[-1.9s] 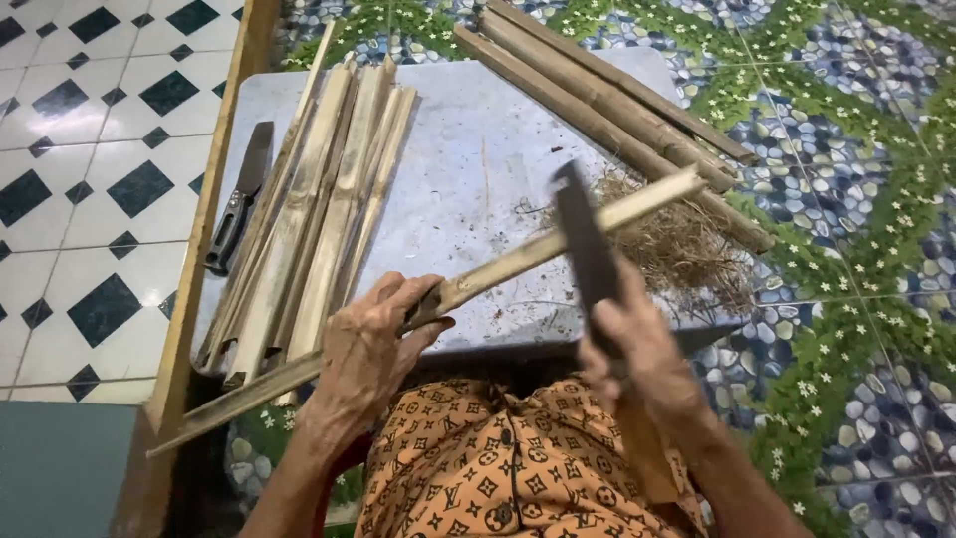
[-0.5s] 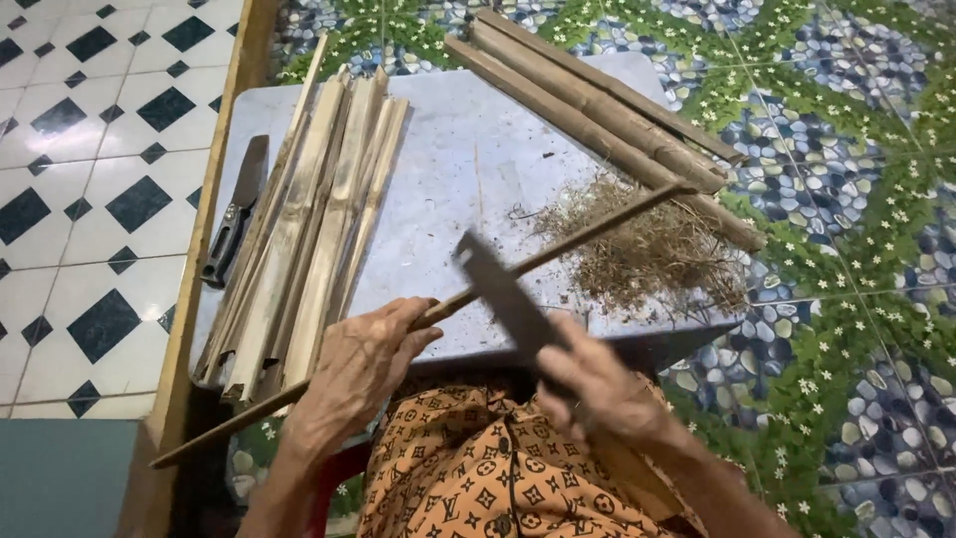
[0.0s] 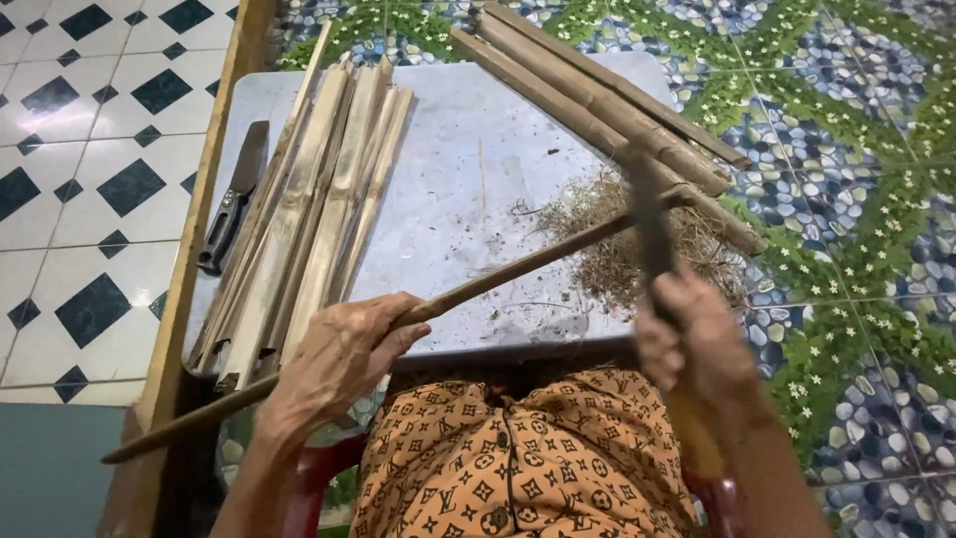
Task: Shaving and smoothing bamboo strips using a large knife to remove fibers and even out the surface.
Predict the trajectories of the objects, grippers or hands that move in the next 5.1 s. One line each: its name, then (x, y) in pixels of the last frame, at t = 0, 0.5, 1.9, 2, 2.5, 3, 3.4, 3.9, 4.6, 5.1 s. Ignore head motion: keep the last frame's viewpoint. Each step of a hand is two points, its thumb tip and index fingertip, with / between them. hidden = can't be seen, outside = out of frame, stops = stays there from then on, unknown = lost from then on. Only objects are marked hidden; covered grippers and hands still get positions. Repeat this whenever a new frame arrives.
long brown bamboo strip: (421, 314) (444, 297) (468, 311) (466, 311) (438, 310) (447, 315) (462, 314) (463, 316) (475, 317) (463, 317)
large knife with wooden handle: (662, 291) (546, 350) (549, 353) (551, 355) (616, 307) (578, 327) (566, 330) (583, 320) (566, 337) (587, 318)
left hand: (419, 334)/(421, 319) (432, 320)/(434, 311) (458, 327)/(459, 310) (458, 325)/(459, 314) (435, 319)/(436, 311) (452, 322)/(450, 313) (464, 324)/(460, 304) (467, 326)/(464, 311) stops
right hand: (656, 278)/(634, 271) (540, 348)/(511, 329) (543, 354)/(511, 323) (546, 354)/(513, 315) (614, 293)/(590, 281) (571, 316)/(542, 301) (562, 328)/(540, 291) (584, 316)/(550, 289) (566, 333)/(529, 311) (589, 313)/(556, 285)

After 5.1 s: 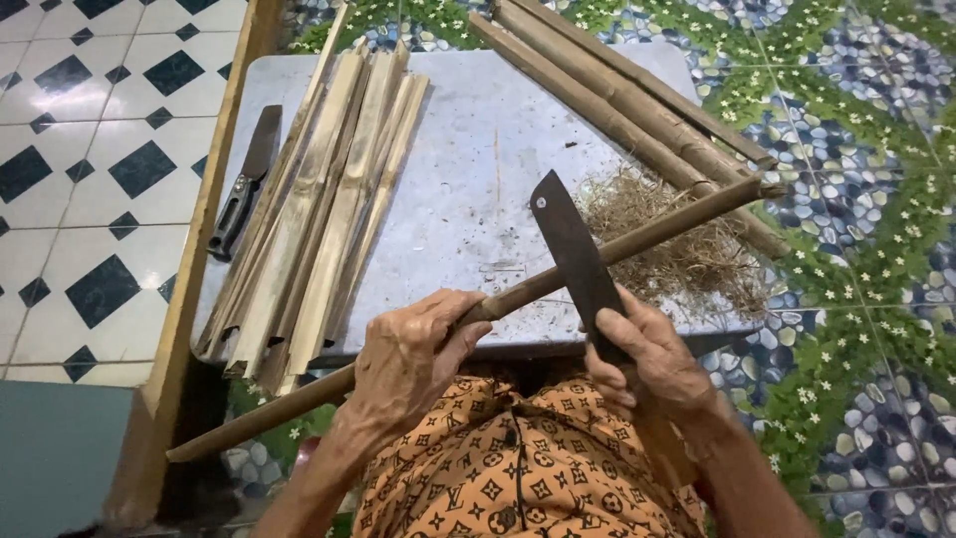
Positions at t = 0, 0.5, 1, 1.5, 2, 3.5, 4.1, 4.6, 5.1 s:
long brown bamboo strip: (478, 314) (476, 315) (473, 312) (467, 316) (472, 311) (486, 317) (464, 319) (444, 318) (497, 311)
large knife with wooden handle: (605, 320) (610, 324) (607, 322) (611, 325) (605, 322) (594, 328) (686, 284) (669, 288) (559, 354)
left hand: (483, 321)/(485, 310) (479, 323)/(481, 309) (472, 321)/(466, 316) (470, 322)/(467, 310) (463, 323)/(467, 307) (482, 329)/(479, 319) (464, 326)/(464, 311) (443, 325)/(451, 304) (467, 327)/(481, 302)
right hand: (607, 315)/(574, 285) (612, 317)/(577, 281) (615, 310)/(576, 302) (613, 318)/(584, 287) (596, 316)/(572, 299) (581, 310)/(560, 319) (684, 272)/(662, 286) (667, 278)/(639, 288) (551, 351)/(527, 355)

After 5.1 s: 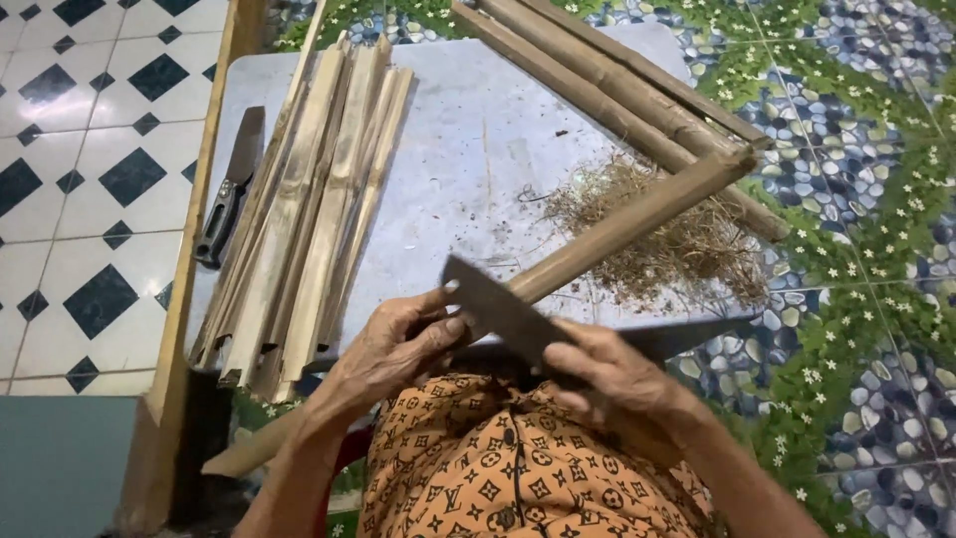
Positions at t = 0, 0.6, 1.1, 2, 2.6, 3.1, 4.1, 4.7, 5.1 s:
long brown bamboo strip: (490, 309) (496, 303) (477, 312) (459, 315) (461, 316) (474, 322) (451, 314) (487, 309) (514, 294)
large knife with wooden handle: (556, 350) (552, 352) (578, 336) (696, 264) (687, 272) (600, 325) (707, 268) (679, 282) (723, 268)
left hand: (459, 327)/(474, 301) (452, 325)/(471, 303) (450, 319)/(482, 290) (431, 320)/(459, 303) (430, 321)/(457, 312) (432, 333)/(471, 320) (446, 362)/(449, 312) (429, 361)/(428, 315) (405, 358)/(392, 329)
right hand: (547, 347)/(523, 352) (546, 350)/(523, 365) (557, 333)/(533, 317) (699, 258)/(679, 269) (689, 266)/(664, 258) (584, 325)/(564, 307) (709, 256)/(687, 240) (673, 273)/(656, 251) (717, 254)/(708, 257)

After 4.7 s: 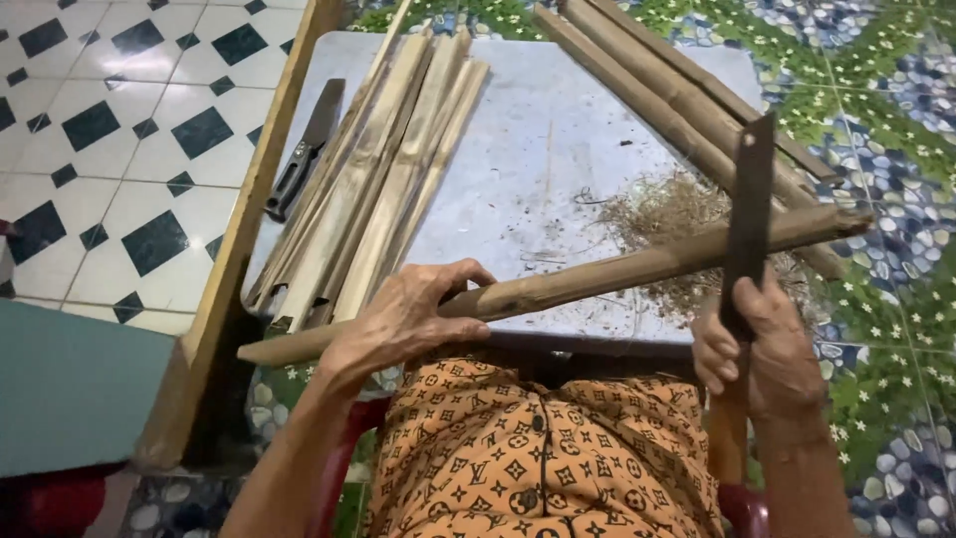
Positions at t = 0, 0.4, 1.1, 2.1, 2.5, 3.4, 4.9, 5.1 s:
long brown bamboo strip: (545, 290) (572, 280) (578, 273) (560, 271) (538, 306) (549, 293) stops
large knife with wooden handle: (741, 291) (786, 285) (780, 283) (593, 348) (574, 377) (601, 355) (621, 314) (613, 320)
left hand: (486, 328)/(484, 290) (461, 324)/(447, 298) (455, 308)/(450, 291) (479, 384)/(511, 332) (481, 414)/(499, 357) (492, 395)/(509, 350) stops
right hand: (737, 281)/(719, 259) (783, 269)/(771, 273) (781, 268)/(757, 245) (587, 340)/(559, 310) (557, 363)/(522, 345) (584, 327)/(551, 319) (595, 318)/(598, 264) (614, 321)/(597, 275)

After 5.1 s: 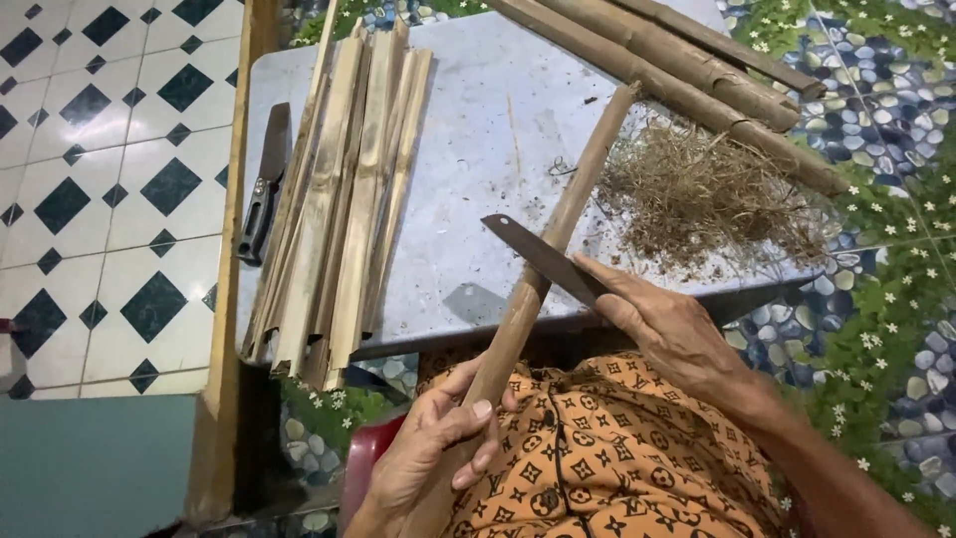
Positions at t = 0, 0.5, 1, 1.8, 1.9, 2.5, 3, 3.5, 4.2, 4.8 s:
long brown bamboo strip: (530, 287) (527, 288) (529, 290) (529, 292) (523, 298) (518, 299) (514, 299) stops
large knife with wooden handle: (605, 299) (614, 330) (590, 317) (587, 295) (567, 318) (558, 323) (558, 328) (555, 316) (584, 288) (556, 310)
left hand: (493, 403)/(509, 349) (487, 405)/(500, 353) (494, 406)/(501, 349) (495, 412)/(498, 355) (492, 410)/(495, 354) (488, 409)/(493, 354) (473, 400)/(490, 344) (473, 391)/(495, 347) (472, 388)/(494, 343) (474, 393)/(495, 354)
right hand: (605, 301)/(581, 254) (620, 336)/(597, 310) (584, 340)/(567, 286) (595, 313)/(569, 271) (579, 344)/(545, 295) (573, 345)/(544, 295) (569, 351)/(538, 308) (567, 338)/(538, 291) (594, 300)/(566, 253) (565, 328)/(534, 289)

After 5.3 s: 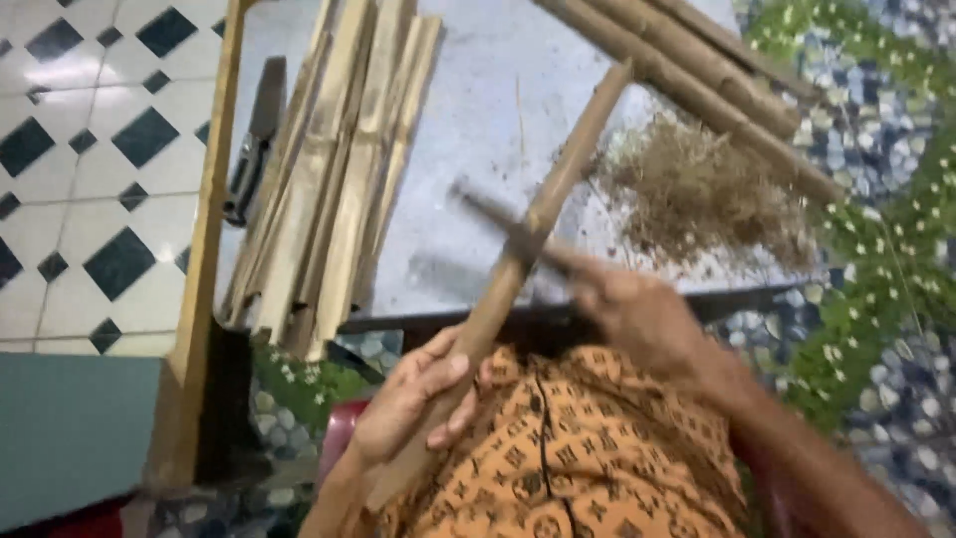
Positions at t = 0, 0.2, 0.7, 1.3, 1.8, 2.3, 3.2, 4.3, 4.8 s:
long brown bamboo strip: (512, 269) (509, 269) (507, 274) (510, 271) (509, 276) (506, 279) (503, 280) (488, 266) (487, 267)
large knife with wooden handle: (575, 273) (582, 266) (561, 274) (580, 265) (587, 270) (560, 299) (574, 271) (586, 271) (588, 266)
left hand: (470, 360)/(492, 342) (467, 362)/(489, 347) (467, 368)/(493, 334) (464, 363)/(481, 318) (464, 364)/(487, 331) (465, 360)/(483, 344) (458, 359)/(485, 333) (434, 354)/(461, 331) (436, 354)/(462, 328)
right hand: (582, 286)/(554, 247) (592, 281)/(573, 234) (573, 288)/(537, 232) (578, 280)/(564, 235) (595, 291)/(573, 249) (573, 322)/(547, 279) (583, 286)/(560, 242) (588, 261)/(570, 213) (590, 252)/(570, 207)

